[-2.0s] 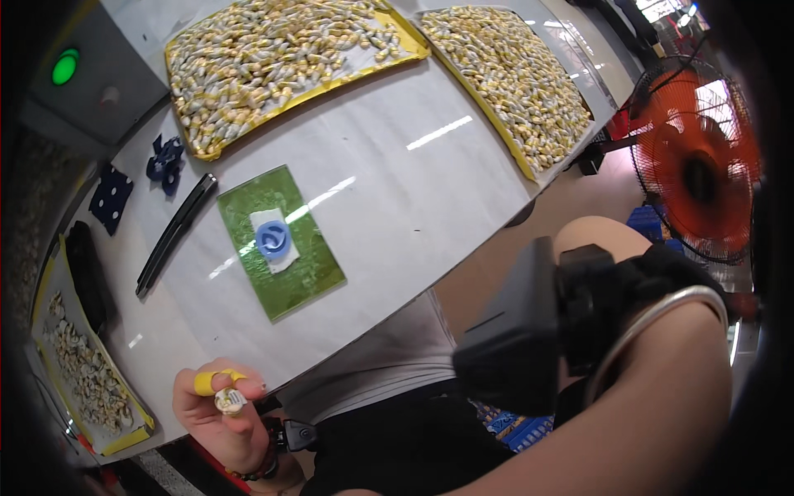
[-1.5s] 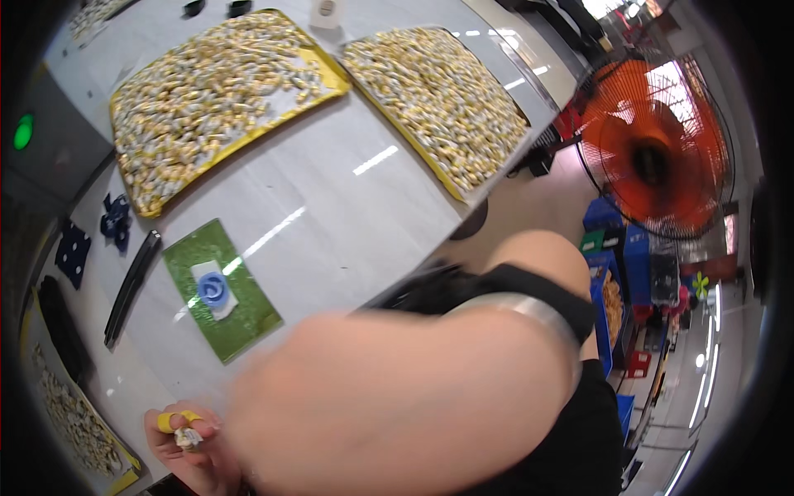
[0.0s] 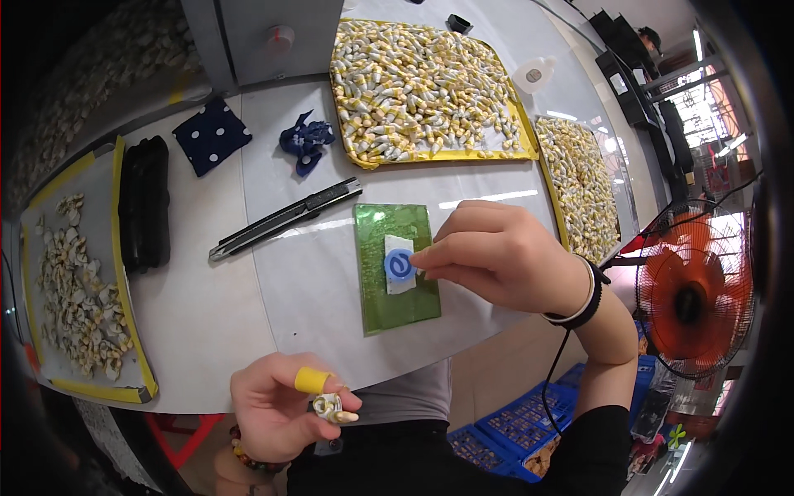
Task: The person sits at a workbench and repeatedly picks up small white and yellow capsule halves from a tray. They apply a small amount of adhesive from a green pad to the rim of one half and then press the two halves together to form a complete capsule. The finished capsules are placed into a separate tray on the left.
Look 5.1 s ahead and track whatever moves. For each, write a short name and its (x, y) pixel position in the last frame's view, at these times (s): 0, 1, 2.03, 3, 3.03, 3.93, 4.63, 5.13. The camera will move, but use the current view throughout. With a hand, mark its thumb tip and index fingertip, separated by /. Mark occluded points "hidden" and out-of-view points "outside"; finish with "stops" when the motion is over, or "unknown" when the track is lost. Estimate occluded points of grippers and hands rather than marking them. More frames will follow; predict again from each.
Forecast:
white and gold figurine torso: (328, 407) (379, 417) (412, 433) (403, 421) (400, 420) (411, 434) hidden hidden
small white and yellow figurine arm: hidden (406, 394) (426, 421) (421, 433) (415, 435) (427, 437) hidden hidden
left hand: (334, 430)/(323, 381) (399, 426)/(379, 386) (425, 436)/(407, 410) (415, 428)/(402, 394) (413, 434)/(404, 392) (410, 446)/(406, 414) (115, 90)/(112, 58) (82, 83)/(97, 64)
right hand: (440, 277)/(433, 262) (427, 382)/(425, 377) (429, 415)/(447, 412) (444, 422)/(447, 413) (449, 421)/(447, 410) (434, 437)/(439, 421) (460, 410)/(468, 400) (531, 252)/(547, 242)

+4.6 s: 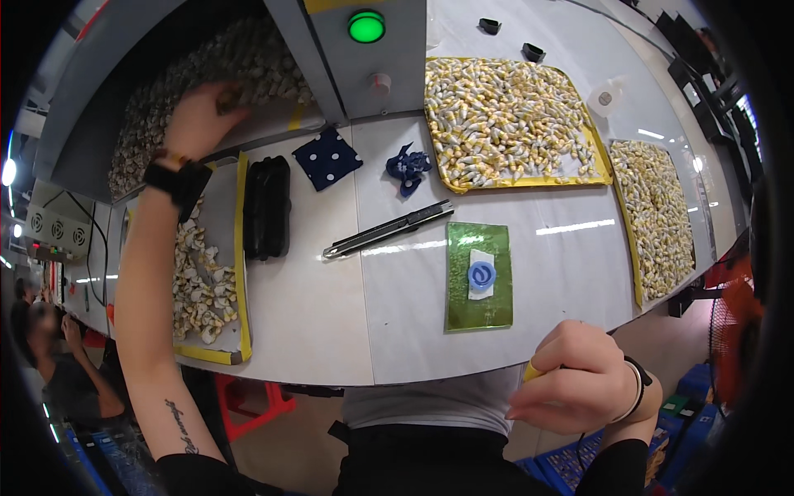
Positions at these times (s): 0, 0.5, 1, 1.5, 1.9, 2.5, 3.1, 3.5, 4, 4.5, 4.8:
white and gold figurine torso: hidden (223, 106) (400, 426) (393, 376) (396, 399) (401, 385) (443, 388) (455, 402) (449, 402) (402, 374) (397, 376)
small white and yellow figurine arm: hidden hidden hidden hidden hidden hidden (445, 372) (429, 375) (411, 378) (395, 381) (390, 382)
left hand: (240, 111)/(232, 84) (213, 105)/(223, 90) (381, 417)/(406, 411) (383, 401)/(412, 359) (375, 427)/(409, 384) (372, 405)/(413, 366) (413, 370)/(465, 393) (429, 381)/(482, 384) (441, 384)/(472, 377) (377, 383)/(412, 362) (374, 388)/(405, 362)
right hand: (510, 408)/(517, 396) (596, 273)/(608, 263) (566, 166)/(559, 160) (552, 224)/(539, 217) (518, 286)/(507, 274) (519, 293)/(511, 279) (468, 362)/(460, 363) (475, 380)/(461, 372) (475, 379)/(458, 373) (663, 222)/(658, 210) (655, 219)/(655, 213)

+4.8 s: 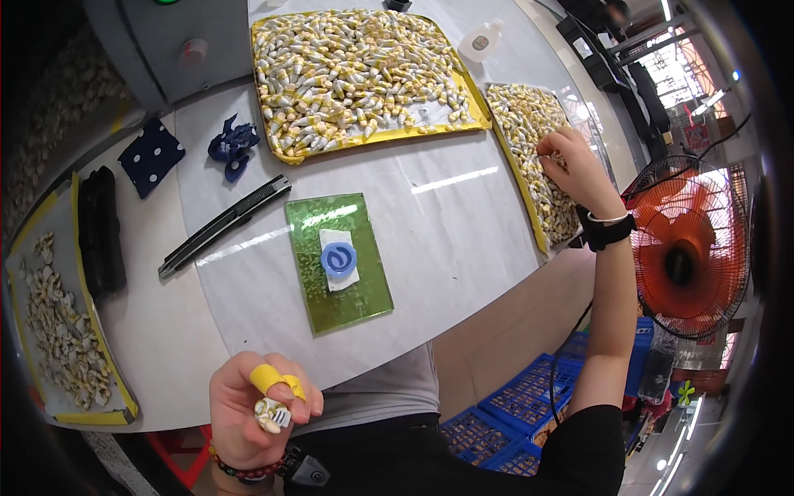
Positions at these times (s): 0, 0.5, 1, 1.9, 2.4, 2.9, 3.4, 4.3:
white and gold figurine torso: (273, 414) (272, 421) (265, 426) (324, 429) (348, 437) (356, 441) (364, 448) (347, 428)
small white and yellow figurine arm: (268, 424) (275, 437) (270, 441) (353, 435) (372, 443) (377, 450) (387, 455) (363, 449)
small white and yellow figurine arm: hidden hidden hidden (346, 381) (348, 423) (356, 430) (361, 437) (347, 438)
left hand: (250, 441)/(279, 391) (240, 448)/(281, 396) (250, 450)/(263, 397) (357, 441)/(319, 404) (369, 448)/(335, 420) (380, 452)/(346, 425) (387, 449)/(350, 434) (349, 445)/(341, 397)
right hand: (546, 160)/(545, 154) (543, 149)/(534, 137) (390, 257)/(378, 244) (374, 368)/(355, 362) (367, 420)/(362, 414) (374, 427)/(366, 424) (379, 434)/(373, 429) (381, 439)/(371, 423)

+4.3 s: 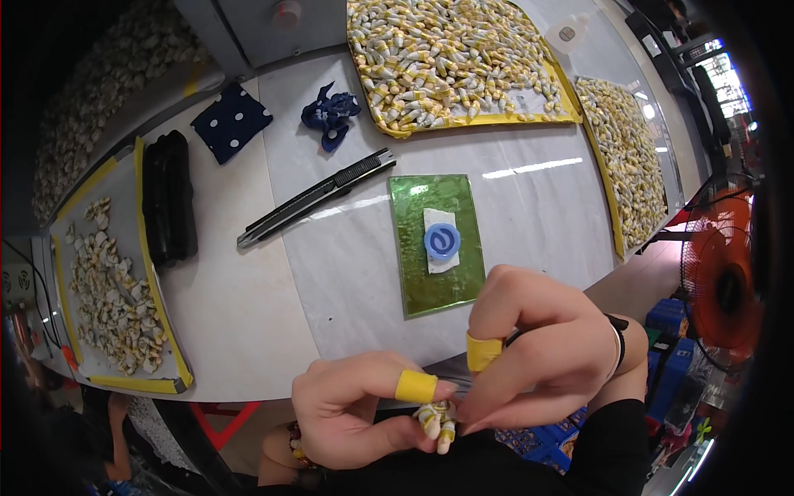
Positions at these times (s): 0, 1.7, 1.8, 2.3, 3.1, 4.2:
white and gold figurine torso: (433, 415) (434, 431) (253, 431) hidden hidden hidden
small white and yellow figurine arm: (445, 438) (449, 444) (275, 442) hidden hidden hidden
small white and yellow figurine arm: (432, 425) (450, 432) (275, 431) hidden hidden hidden
white and gold figurine torso: hidden hidden hidden hidden (370, 454) (375, 407)
left hand: (430, 433)/(434, 383) (430, 443)/(429, 412) (268, 437)/(249, 410) (136, 89)/(124, 66) (375, 472)/(379, 446) (336, 424)/(397, 378)
right hand: (467, 428)/(465, 412) (471, 428)/(460, 414) (508, 418)/(498, 397) (538, 382)/(540, 367) (554, 102)/(550, 94) (489, 262)/(473, 243)

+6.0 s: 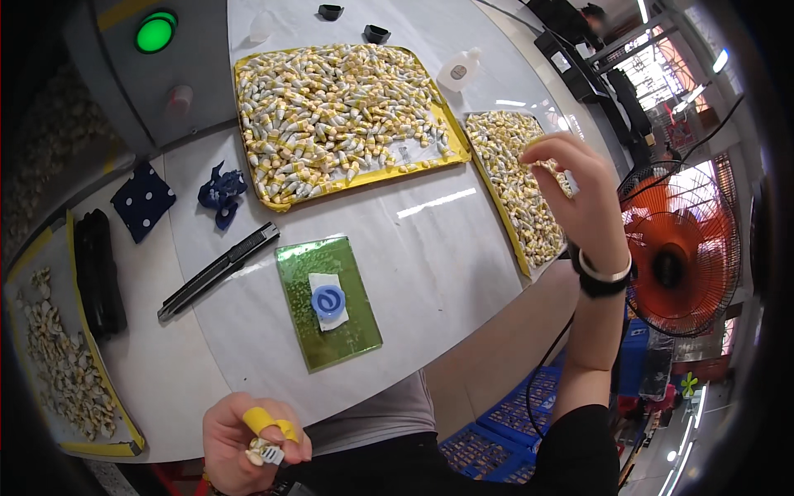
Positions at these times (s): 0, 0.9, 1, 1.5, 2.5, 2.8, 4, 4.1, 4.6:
white and gold figurine torso: (266, 453) (248, 451) (247, 450) (251, 446) (284, 458) (318, 462) (323, 441) (323, 443) (330, 458)
small white and yellow figurine arm: (254, 458) (237, 456) (237, 455) (243, 452) (307, 472) (346, 471) (350, 455) (348, 457) (347, 475)
small white and yellow figurine arm: hidden hidden hidden (424, 307) (362, 408) (331, 451) (334, 437) (335, 438) (333, 465)
left hand: (245, 459)/(276, 431) (221, 459)/(252, 431) (221, 458)/(252, 430) (223, 462)/(260, 424) (314, 474)/(272, 439) (347, 470)/(308, 447) (350, 438)/(312, 420) (346, 431)/(308, 416) (333, 474)/(322, 432)
right hand: (539, 176)/(532, 161) (531, 176)/(532, 170) (537, 169)/(540, 164) (443, 303)/(417, 290) (363, 375)/(348, 378) (350, 438)/(348, 433) (347, 435)/(349, 434) (349, 434)/(350, 433) (356, 466)/(344, 451)

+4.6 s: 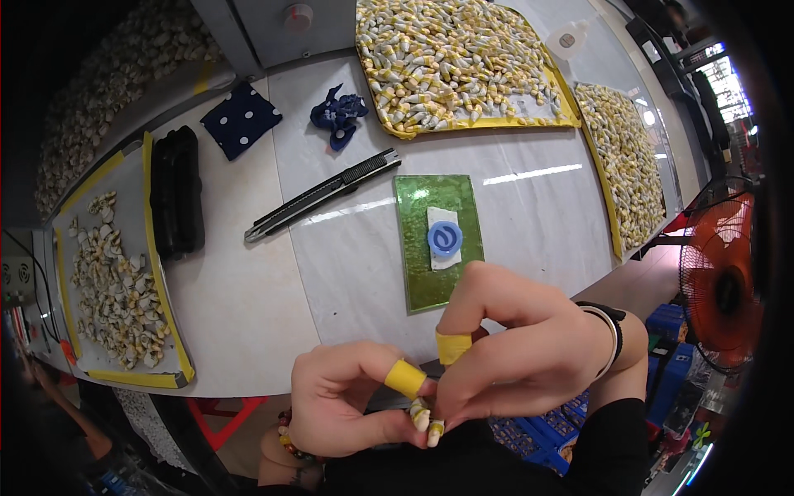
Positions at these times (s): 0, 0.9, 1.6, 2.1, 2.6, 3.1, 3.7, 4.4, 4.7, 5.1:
white and gold figurine torso: (422, 410) (432, 408) (298, 434) hidden hidden hidden hidden hidden hidden hidden
small white and yellow figurine arm: (435, 432) (437, 438) (319, 453) hidden hidden hidden hidden hidden hidden hidden
small white and yellow figurine arm: (422, 419) (436, 425) (315, 443) hidden hidden hidden hidden hidden hidden hidden
white and gold figurine torso: hidden hidden hidden hidden (110, 154) (379, 407) (376, 398) (372, 413) (393, 397) (422, 401)
small white and yellow figurine arm: hidden hidden hidden hidden hidden hidden hidden hidden (458, 268) (422, 389)
left hand: (418, 430)/(420, 380) (426, 428)/(434, 381) (304, 441)/(285, 420) (122, 116)/(116, 93) (92, 144)/(110, 133) (352, 398)/(393, 385) (340, 421)/(395, 374) (347, 450)/(383, 384) (347, 415)/(411, 377) (378, 389)/(446, 383)
right hand: (447, 423)/(444, 403) (464, 408)/(469, 393) (487, 409)/(476, 413) (528, 370)/(531, 367) (602, 247)/(611, 222) (542, 96)/(538, 90) (536, 130)/(525, 121) (477, 259)/(475, 249) (493, 272)/(485, 266) (468, 379)/(448, 378)

